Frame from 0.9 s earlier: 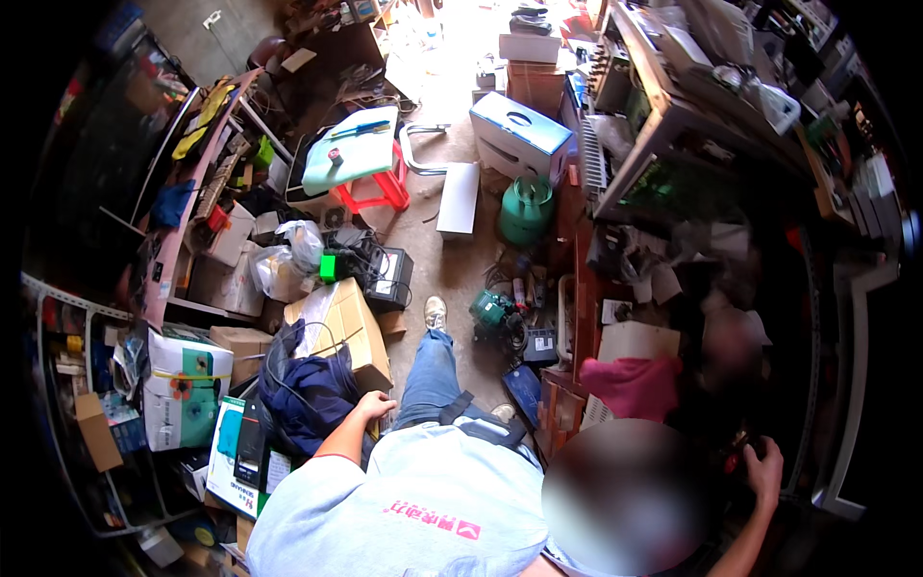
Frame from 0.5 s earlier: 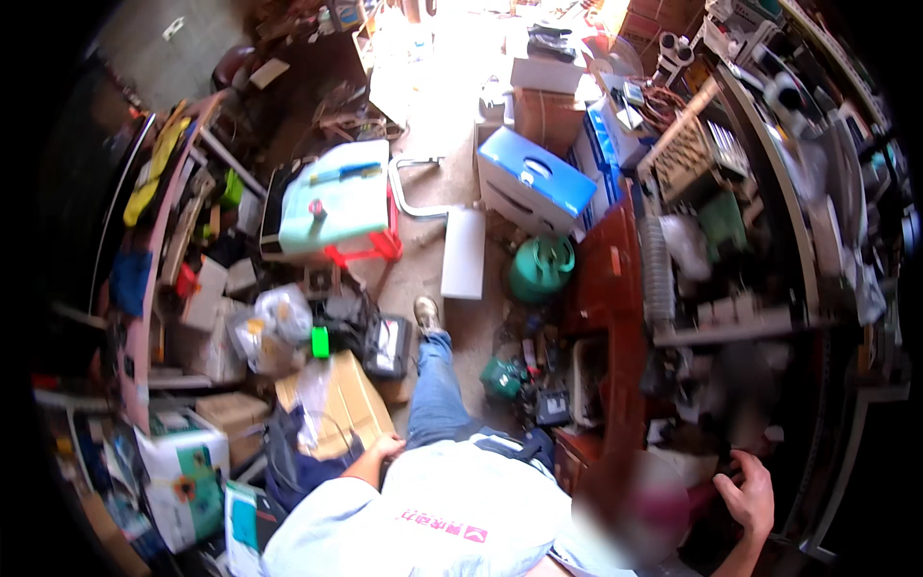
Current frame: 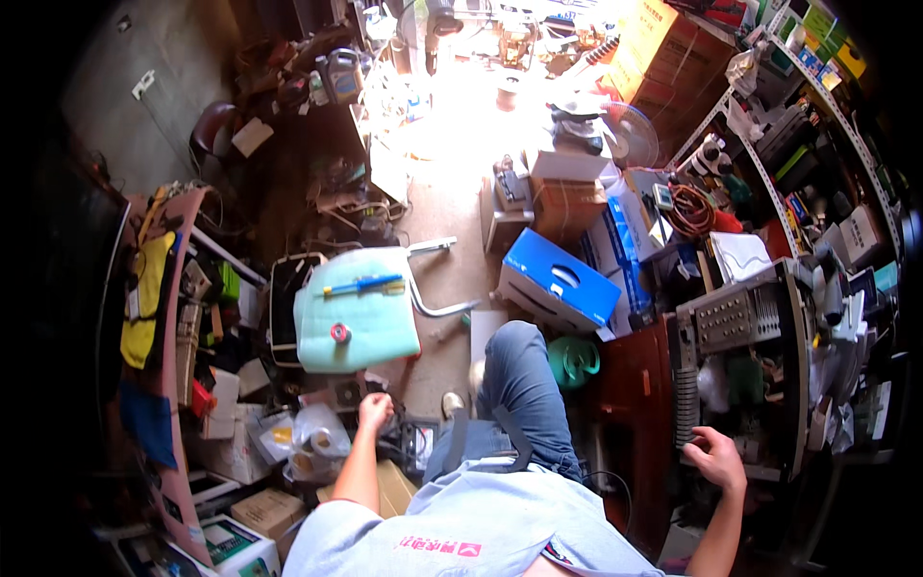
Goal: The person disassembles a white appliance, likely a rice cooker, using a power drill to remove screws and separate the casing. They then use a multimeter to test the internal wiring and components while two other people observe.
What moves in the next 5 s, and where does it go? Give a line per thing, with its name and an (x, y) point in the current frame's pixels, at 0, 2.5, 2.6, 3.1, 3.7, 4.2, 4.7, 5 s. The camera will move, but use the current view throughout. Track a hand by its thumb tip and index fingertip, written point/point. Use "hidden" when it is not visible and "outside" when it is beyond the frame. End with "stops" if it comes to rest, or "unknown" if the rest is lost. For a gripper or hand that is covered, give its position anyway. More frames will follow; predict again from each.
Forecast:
left hand: (388, 397)/(388, 400) (440, 62)/(432, 79) (431, 66)/(424, 82) (428, 83)/(426, 93) (431, 55)/(433, 57) (418, 18)/(413, 24) (402, 17)/(398, 21) (396, 18)/(392, 22)
right hand: (686, 448)/(693, 431) (538, 37)/(538, 40) (536, 41)/(536, 44) (481, 22)/(480, 23) (472, 16)/(475, 19) (464, 6)/(466, 9) (452, 16)/(455, 20) (442, 9)/(445, 13)

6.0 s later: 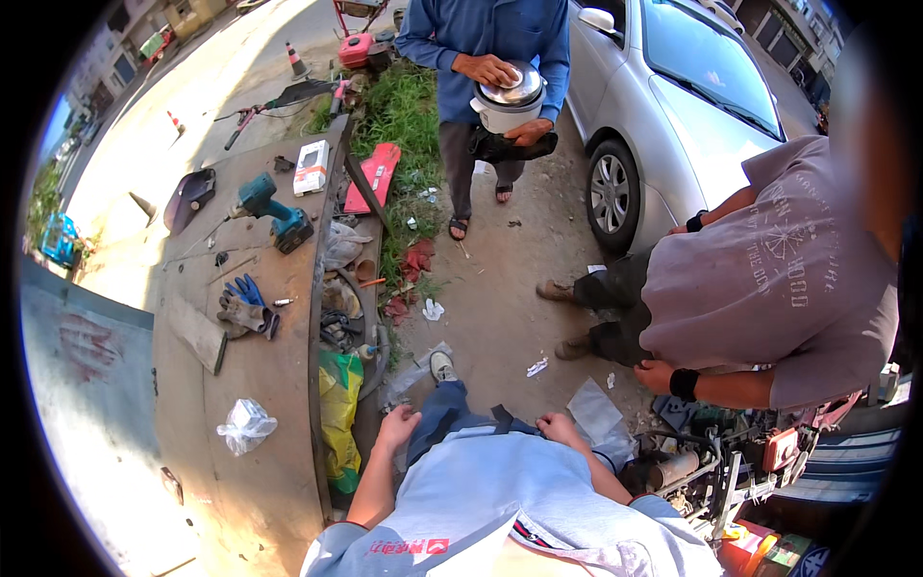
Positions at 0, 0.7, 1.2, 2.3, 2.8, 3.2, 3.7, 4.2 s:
white rice cooker body: (509, 107) (509, 107) (509, 107) (534, 113) (389, 212) (298, 333) (265, 411) (268, 373)
dark inner pot with power cord inside: hidden (535, 129) (529, 133) (634, 198) (575, 193) (440, 228) (300, 283) (242, 270)
left hand: (418, 417)/(408, 410) (406, 377)/(396, 374) (428, 381)/(417, 381) (538, 179)/(536, 176) (320, 262)/(335, 251) (261, 395)/(272, 366) (277, 453)/(280, 431) (280, 419)/(283, 397)
right hand: (536, 424)/(539, 423) (533, 269)/(535, 279) (554, 147)/(559, 165) (666, 233)/(659, 235) (620, 213)/(613, 217) (495, 227)/(492, 236) (339, 272)/(341, 279) (271, 257)/(276, 263)

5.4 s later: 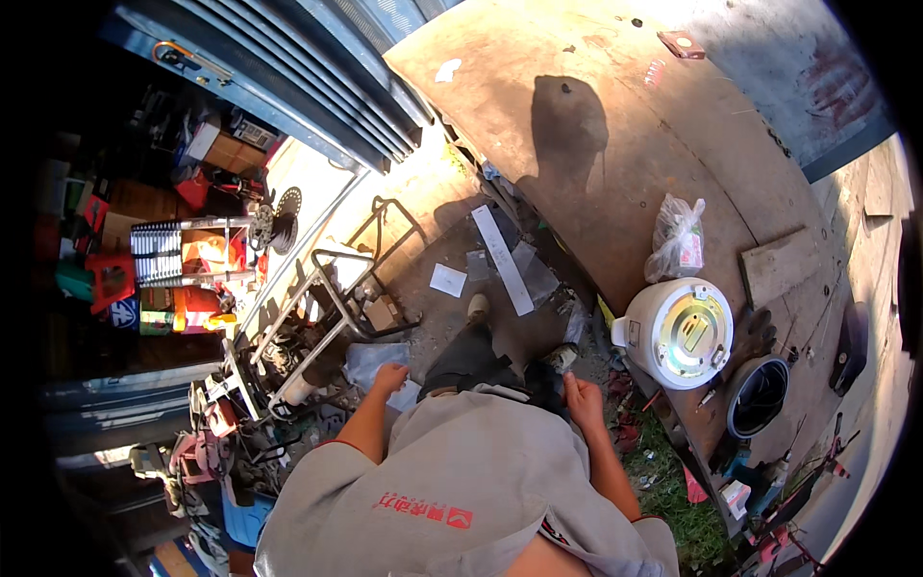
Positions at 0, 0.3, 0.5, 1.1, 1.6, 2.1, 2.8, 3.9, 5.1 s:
white translucent packing bag: hidden hidden hidden hidden hidden (191, 128) (191, 128) (180, 153) (191, 152)
left hand: (407, 368)/(407, 378) (412, 371)/(415, 381) (400, 346)/(404, 355) (351, 291)/(359, 298) (317, 253)/(323, 257) (226, 237)/(228, 240) (200, 134)/(197, 137) (179, 152)/(179, 161) (201, 151)/(196, 156)
right hand: (564, 378)/(563, 392) (502, 328)/(506, 325) (435, 290)/(444, 283) (344, 185)/(354, 181) (277, 159)/(286, 155) (278, 142)/(284, 145) (274, 124)/(278, 126) (239, 43)/(243, 41) (200, 129)/(205, 127)

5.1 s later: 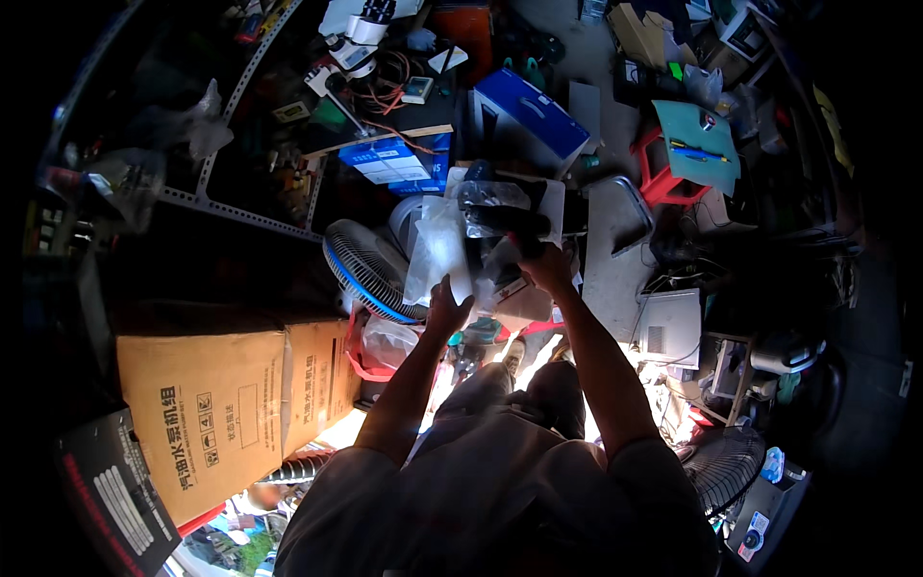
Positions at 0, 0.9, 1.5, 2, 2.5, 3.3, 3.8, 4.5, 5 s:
blue-grey cordless drill: (508, 225) (672, 278) (615, 362) (616, 406) (619, 481) outside outside outside outside
left hand: (471, 300)/(444, 274) (457, 127)/(445, 110) (414, 111)/(399, 111) (413, 101)/(399, 98) (483, 117)/(485, 118) outside outside outside outside
right hand: (522, 259)/(534, 263) (651, 305)/(656, 291) (589, 393)/(595, 385) (595, 444)/(610, 420) (585, 483)/(616, 468) outside outside outside outside

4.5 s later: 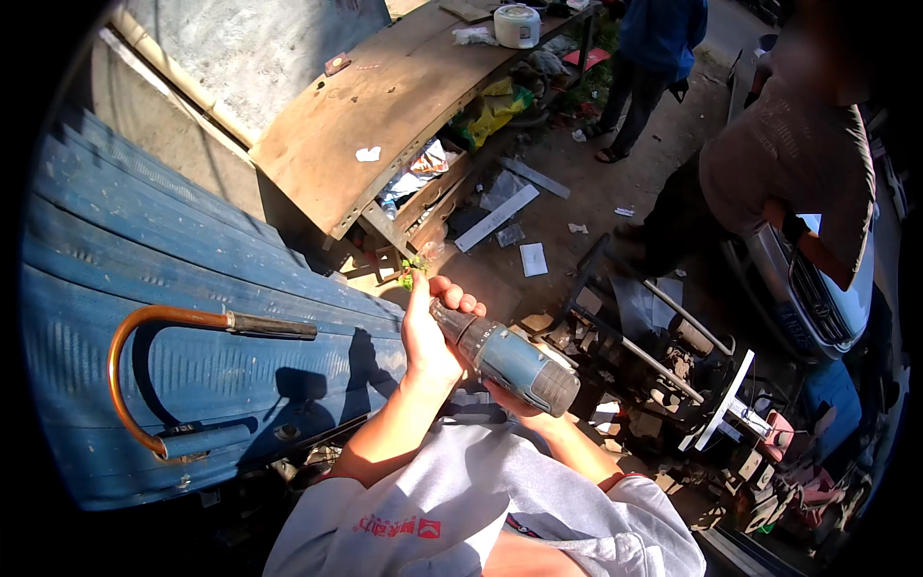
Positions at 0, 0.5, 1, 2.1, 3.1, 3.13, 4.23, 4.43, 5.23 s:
blue-grey cordless drill: (508, 361) (538, 152) (567, 70) (557, 15) outside outside outside outside outside
screwdriver bit: hidden hidden (519, 48) (522, 9) (500, 6) (499, 6) hidden hidden outside
left hand: (415, 273)/(442, 288) (468, 96)/(488, 103) (524, 30)/(535, 38) outside/(528, 2) (513, 24)/(504, 19) stops
right hand: (488, 384)/(501, 360) (524, 168)/(536, 142) (551, 81)/(561, 70) (550, 18)/(549, 21) outside outside outside outside outside

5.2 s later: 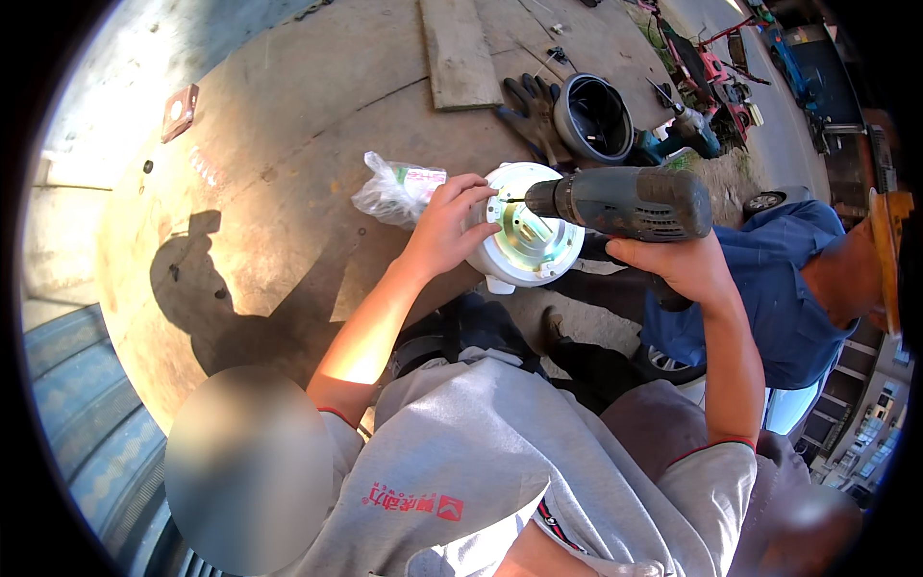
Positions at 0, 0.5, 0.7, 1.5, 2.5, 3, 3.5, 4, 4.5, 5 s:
blue-grey cordless drill: (623, 203) (603, 223) (595, 222) (570, 232) (663, 198) (634, 171) (642, 168) (650, 176) (661, 274) (622, 290)
screwdriver bit: (515, 201) (485, 220) (474, 221) (458, 231) (582, 185) hidden hidden hidden hidden hidden
small white cooker foot: (493, 209) (464, 219) (457, 222) (431, 240) (394, 261) stops
left hand: (492, 227)/(492, 193) (470, 230)/(466, 199) (467, 231)/(463, 201) (449, 237)/(451, 220) (493, 207)/(487, 183) (569, 207)/(558, 182) (568, 208)/(562, 183) (568, 204)/(565, 187) (568, 204)/(569, 188) (571, 205)/(571, 184)
right hand: (616, 250)/(618, 203) (596, 272)/(600, 214) (585, 273)/(588, 214) (565, 280)/(569, 237) (648, 233)/(654, 196) (634, 211)/(630, 181) (638, 211)/(633, 180) (645, 220)/(641, 182) (656, 313)/(662, 267) (622, 324)/(627, 277)

